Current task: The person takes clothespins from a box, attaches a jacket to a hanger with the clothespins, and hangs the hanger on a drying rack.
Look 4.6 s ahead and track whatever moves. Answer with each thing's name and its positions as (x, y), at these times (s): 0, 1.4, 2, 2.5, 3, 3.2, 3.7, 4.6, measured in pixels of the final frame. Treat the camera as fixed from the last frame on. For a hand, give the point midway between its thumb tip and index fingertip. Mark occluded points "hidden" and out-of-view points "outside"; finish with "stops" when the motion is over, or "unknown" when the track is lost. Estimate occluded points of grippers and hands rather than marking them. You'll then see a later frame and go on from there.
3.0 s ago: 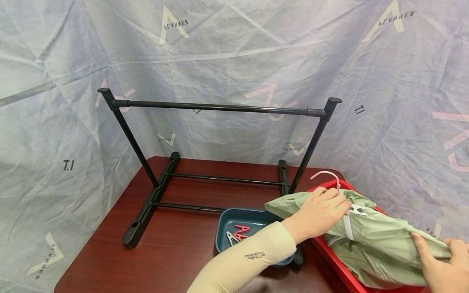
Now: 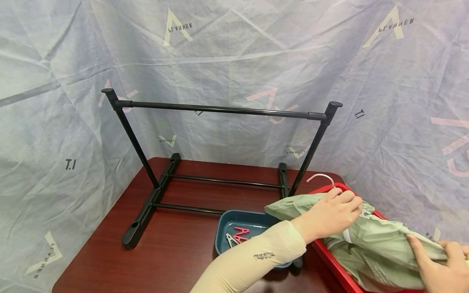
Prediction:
left hand: (360, 207) (360, 210) (366, 212) (367, 214) (365, 212) (364, 211) (360, 213) (349, 217)

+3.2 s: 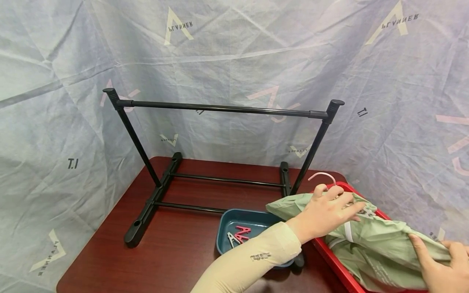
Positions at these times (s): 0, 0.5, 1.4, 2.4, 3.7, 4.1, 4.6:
pink hanger: (335, 185) (336, 187) (336, 194) (337, 198) hidden (339, 198) (339, 199)
left hand: (366, 211) (362, 212) (351, 217) (337, 218) (310, 219) (301, 216) (289, 215)

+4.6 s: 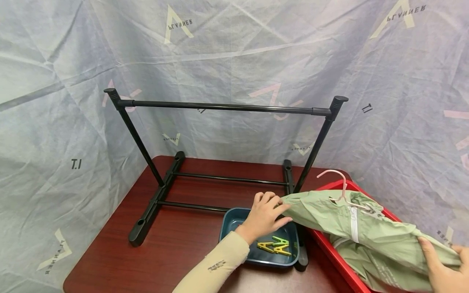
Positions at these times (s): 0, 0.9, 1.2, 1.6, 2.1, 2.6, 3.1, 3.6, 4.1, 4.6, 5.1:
left hand: (292, 214) (275, 213) (270, 214) (269, 220) (271, 225) (259, 220) (255, 224) (253, 228) (252, 227) (249, 230) (248, 228)

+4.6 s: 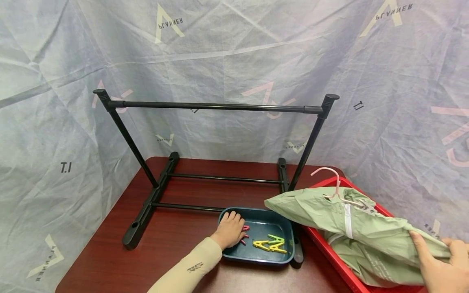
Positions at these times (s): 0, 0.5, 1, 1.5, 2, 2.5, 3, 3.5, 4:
pink clothespin: (244, 229) (244, 228) (245, 229) (245, 228) (245, 226) (247, 224) (249, 222) (249, 218) (249, 212)
left hand: (245, 230) (244, 227) (243, 227) (244, 228) (245, 227) (247, 225) (248, 224) (249, 220) (249, 214)

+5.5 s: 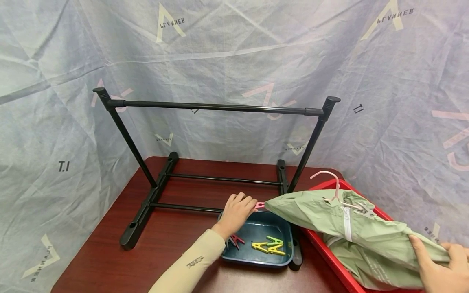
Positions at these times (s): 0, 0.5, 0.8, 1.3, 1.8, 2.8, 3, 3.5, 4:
pink clothespin: (259, 205) (261, 205) (263, 204) (266, 203) (268, 202) (270, 204) stops
left hand: (258, 207) (260, 206) (262, 206) (263, 205) (266, 204) (269, 205) stops

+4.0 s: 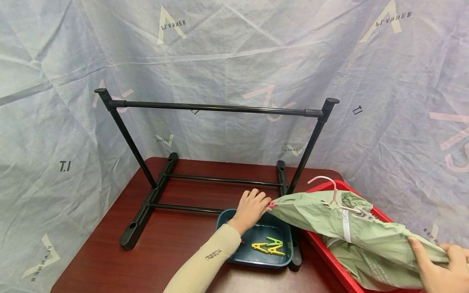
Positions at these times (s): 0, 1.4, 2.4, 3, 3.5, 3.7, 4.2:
pink hanger: (334, 201) (341, 194) (347, 193) (352, 192) (354, 191) (354, 188) (357, 184)
white clothespin: (366, 213) (372, 209) (379, 208) (384, 207) (386, 206) (387, 202) (389, 199)
pink clothespin: (271, 204) (272, 198) (272, 191) stops
right hand: (431, 243) (433, 243) (439, 245) (442, 245) (445, 245) (446, 244) (447, 242)

